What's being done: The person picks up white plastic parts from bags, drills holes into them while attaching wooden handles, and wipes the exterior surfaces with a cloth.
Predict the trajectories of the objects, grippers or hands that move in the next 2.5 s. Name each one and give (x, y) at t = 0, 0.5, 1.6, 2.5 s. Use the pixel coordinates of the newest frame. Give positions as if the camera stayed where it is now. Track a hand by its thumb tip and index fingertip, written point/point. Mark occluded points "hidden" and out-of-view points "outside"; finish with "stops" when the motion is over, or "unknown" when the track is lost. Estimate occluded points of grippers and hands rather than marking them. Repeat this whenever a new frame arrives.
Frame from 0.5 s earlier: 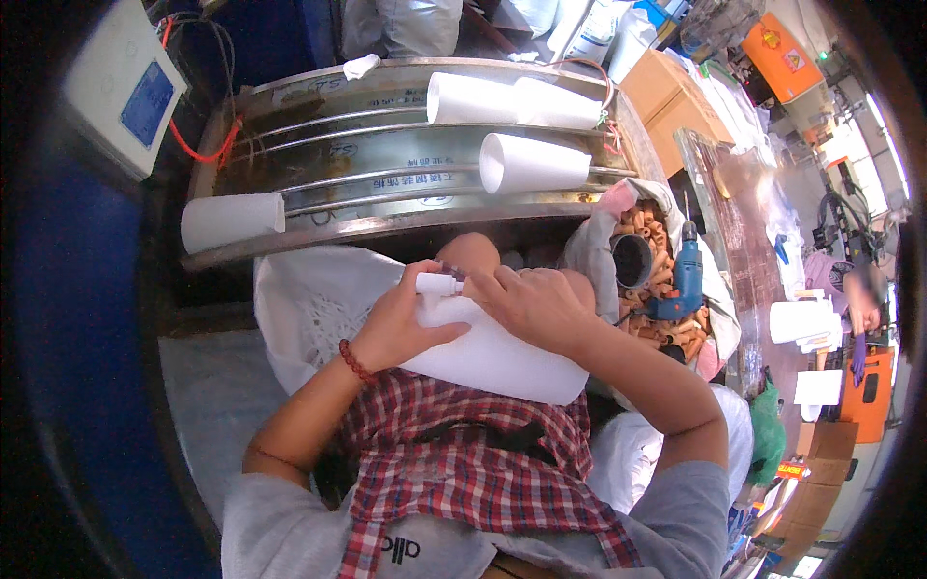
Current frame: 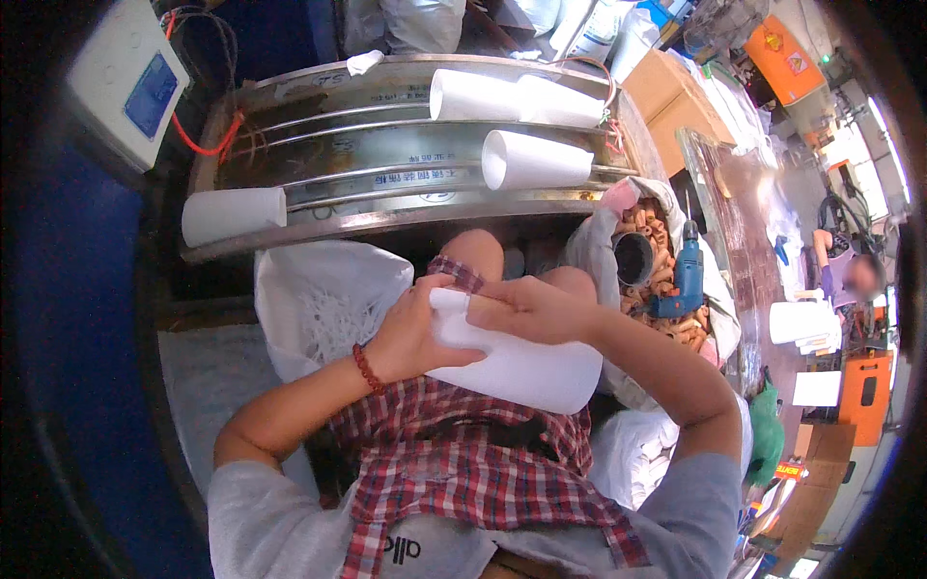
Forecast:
white plastic pitcher with handle: (519, 362) (516, 373) (522, 169) (517, 171)
left hand: (474, 355)/(449, 277) (471, 367)/(446, 288) (468, 181)/(461, 182) (488, 213)/(494, 214)
right hand: (482, 321)/(486, 308) (463, 331)/(462, 323) (662, 457)/(681, 451) (593, 258)/(644, 228)

